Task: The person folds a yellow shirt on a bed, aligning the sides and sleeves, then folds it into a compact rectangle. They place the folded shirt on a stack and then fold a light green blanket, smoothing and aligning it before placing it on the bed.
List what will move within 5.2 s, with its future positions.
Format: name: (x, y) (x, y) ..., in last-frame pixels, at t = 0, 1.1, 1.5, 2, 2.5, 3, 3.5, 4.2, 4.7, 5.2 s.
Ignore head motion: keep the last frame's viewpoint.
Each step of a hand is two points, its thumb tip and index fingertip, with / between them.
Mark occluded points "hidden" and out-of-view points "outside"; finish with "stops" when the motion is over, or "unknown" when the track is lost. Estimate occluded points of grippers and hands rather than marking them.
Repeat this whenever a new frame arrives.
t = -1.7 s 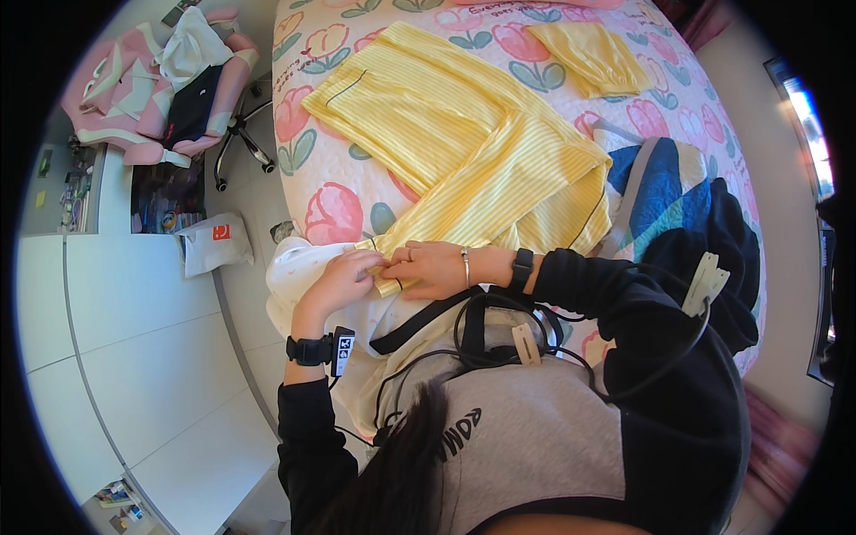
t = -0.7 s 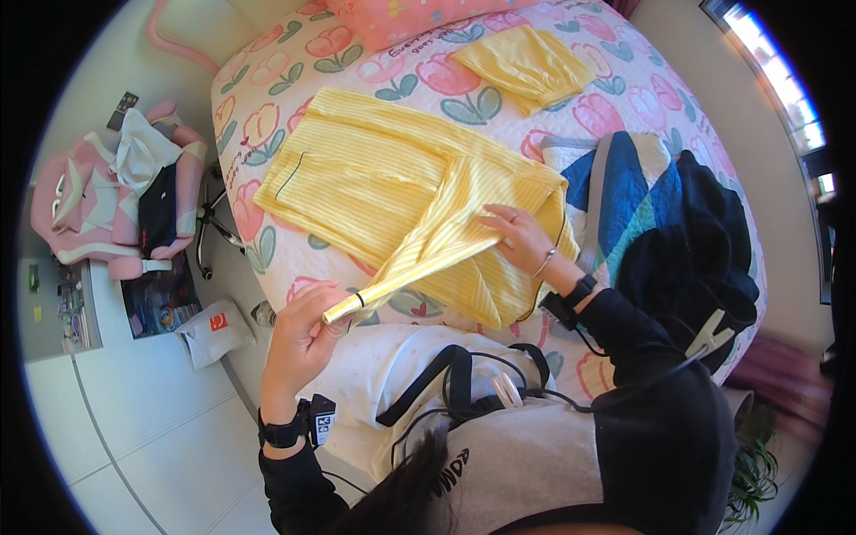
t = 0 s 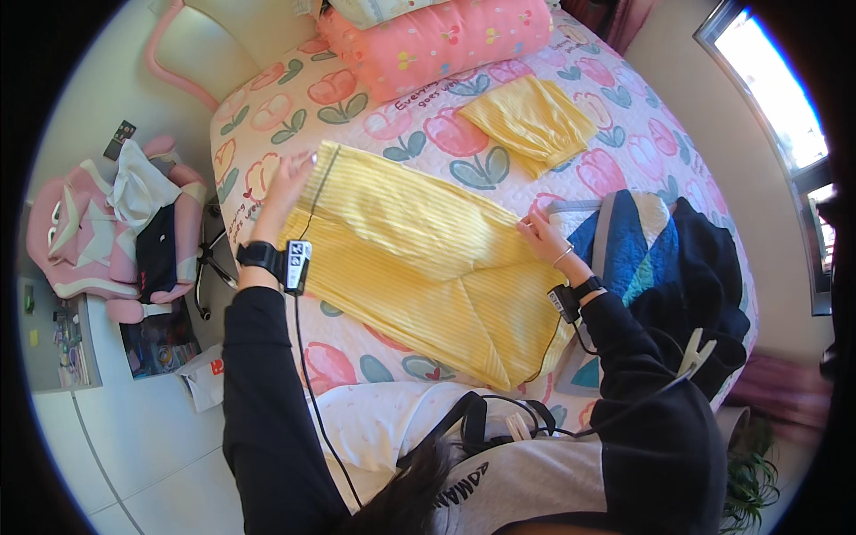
yellow striped pajama shirt: (421, 254) (423, 259) (436, 263) (432, 262) (412, 255) stops
left hand: (317, 160)/(312, 158) (348, 222)/(314, 206) (371, 244)/(342, 233) (404, 258)/(372, 249) (467, 301)/(451, 267) (375, 451)/(364, 434) outside outside/(452, 525) outside/(421, 519) (389, 525)/(406, 507)
right hand: (520, 226)/(523, 228) (530, 242)/(534, 241) (557, 231)/(558, 225) (555, 247)/(562, 246) (489, 267)/(481, 246) (455, 325)/(445, 304) (448, 469)/(448, 458) (457, 498)/(451, 487) (470, 484)/(466, 479) (425, 473)/(429, 458)

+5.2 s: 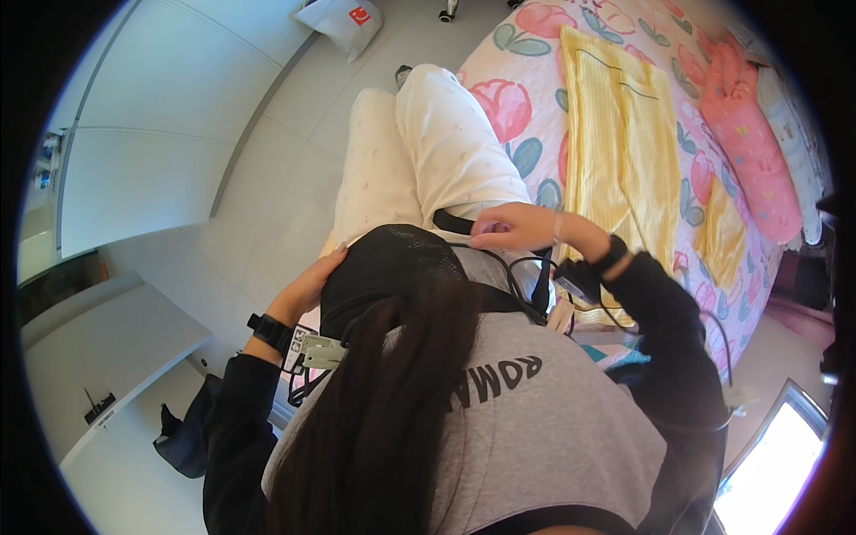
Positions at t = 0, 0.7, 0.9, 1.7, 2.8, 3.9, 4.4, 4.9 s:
left hand: (341, 246)/(364, 254) (344, 247)/(364, 241) (391, 217)/(406, 217) (390, 214)/(401, 211) (478, 249)/(481, 224) (592, 114)/(604, 89) (574, 51)/(562, 35) (578, 56)/(578, 47)
right hand: (476, 247)/(483, 244) (439, 200)/(458, 200) (522, 220)/(538, 223) (530, 223)/(535, 229) (541, 274)/(541, 281) (604, 102)/(615, 87) (653, 91)/(667, 91) (656, 85)/(661, 85)

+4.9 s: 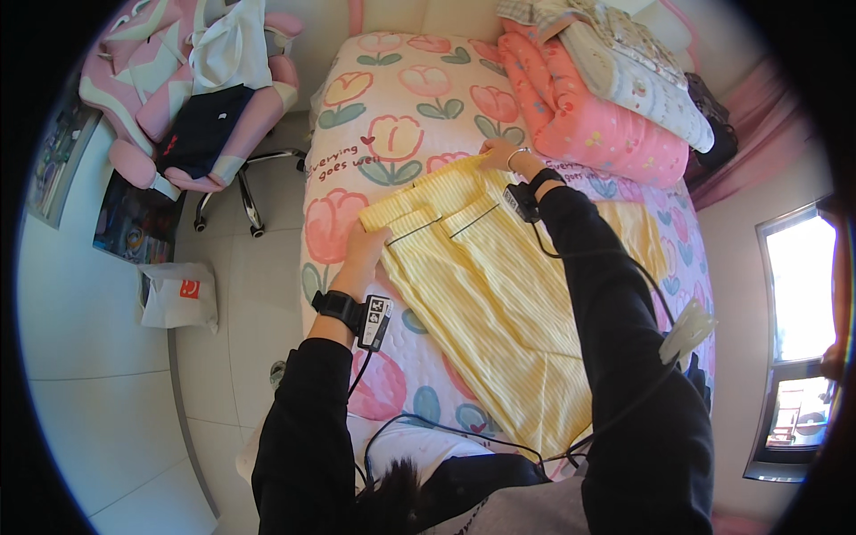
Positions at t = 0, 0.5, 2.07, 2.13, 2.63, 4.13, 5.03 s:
yellow striped pajama shirt: (492, 297) (525, 322) (545, 359) stops
left hand: (390, 230)/(383, 213) (459, 261)/(468, 227) (534, 438)/(559, 432) (531, 439)/(556, 433) (515, 427)/(513, 421) (523, 370)/(538, 330) (496, 445)/(532, 436)
right hand: (479, 167)/(482, 159) (552, 181)/(550, 173) (618, 360)/(617, 360) (617, 360)/(616, 360) (597, 385)/(597, 381) (558, 307)/(573, 281) (602, 364)/(598, 371)

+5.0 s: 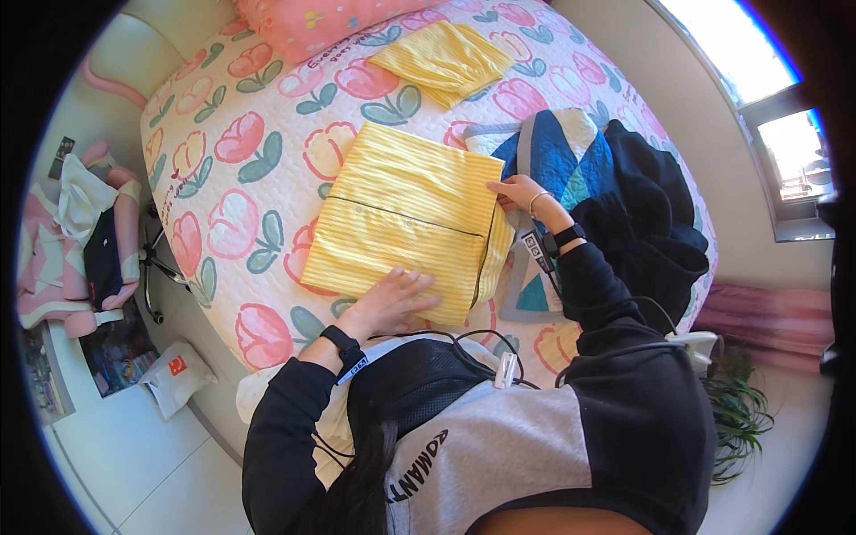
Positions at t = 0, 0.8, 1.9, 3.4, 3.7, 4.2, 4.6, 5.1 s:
yellow striped pajama shirt: (408, 221) (403, 221) (348, 240) stops
left hand: (410, 325)/(438, 298) (434, 300)/(448, 292) (262, 260)/(260, 254) (340, 251)/(315, 224) (341, 255)/(322, 233) (348, 246)/(339, 240) (351, 245)/(344, 238) (362, 256)/(350, 230)
right hand: (485, 184)/(494, 194) (461, 155)/(460, 154) (400, 136)/(397, 145) (357, 188)/(350, 159) (354, 194)/(351, 174) (345, 218)/(354, 223) (347, 220)/(351, 222) (353, 217)/(353, 212)

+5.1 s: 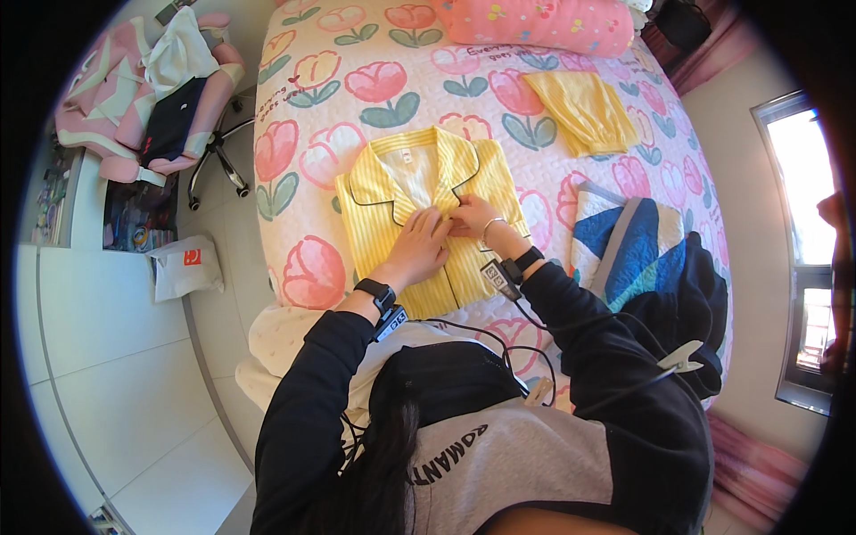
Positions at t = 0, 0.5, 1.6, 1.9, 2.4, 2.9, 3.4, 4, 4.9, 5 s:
folded yellow pajama pants: (583, 111) (583, 111) (583, 111) (583, 111) (583, 111) (583, 111) (583, 111) (585, 110) (482, 268) (475, 253)
left hand: (446, 247)/(448, 218) (436, 211)/(428, 182) (369, 196)/(338, 174) (397, 240)/(376, 203) (390, 298)/(364, 275) (430, 301)/(422, 248) (429, 306)/(425, 258) (435, 307)/(430, 259) (426, 283)/(422, 234) (426, 284)/(418, 236)
right hand: (451, 207)/(451, 203) (452, 187)/(455, 165) (495, 159)/(507, 134) (499, 234)/(504, 200) (515, 240)/(532, 240) (466, 276)/(459, 245) (565, 157)/(573, 164) (617, 123)/(609, 126) (532, 227)/(497, 204) (521, 211)/(488, 197)

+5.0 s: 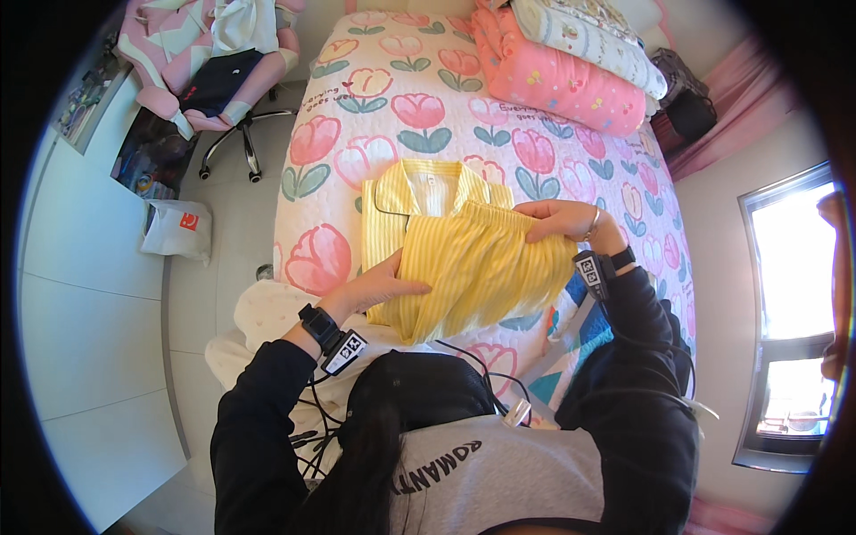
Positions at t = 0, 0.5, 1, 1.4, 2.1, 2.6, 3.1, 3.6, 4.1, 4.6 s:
yellow striped pajama shirt: (421, 207) (421, 207) (421, 207) (421, 207) (421, 207) (450, 242) (450, 239) (294, 226) (106, 160) outside
folded yellow pajama pants: (481, 267) (444, 252) (447, 253) (450, 260) (452, 262) (453, 261) (456, 258) (358, 244) (175, 198) (190, 42)
left hand: (432, 287)/(429, 248) (399, 254)/(367, 236) (402, 286)/(370, 249) (392, 287)/(370, 253) (380, 285)/(344, 255) (395, 266)/(387, 263) (399, 260)/(394, 240) (281, 264)/(284, 222) (131, 225)/(152, 193) (133, 65)/(168, 48)
right hand: (528, 239)/(500, 225) (494, 190)/(495, 201) (489, 251)/(502, 251) (502, 263)/(511, 262) (508, 269)/(531, 264) (501, 249)/(496, 256) (503, 252)/(490, 255) (450, 217)/(434, 225) (260, 155)/(262, 174) (291, 26)/(282, 47)

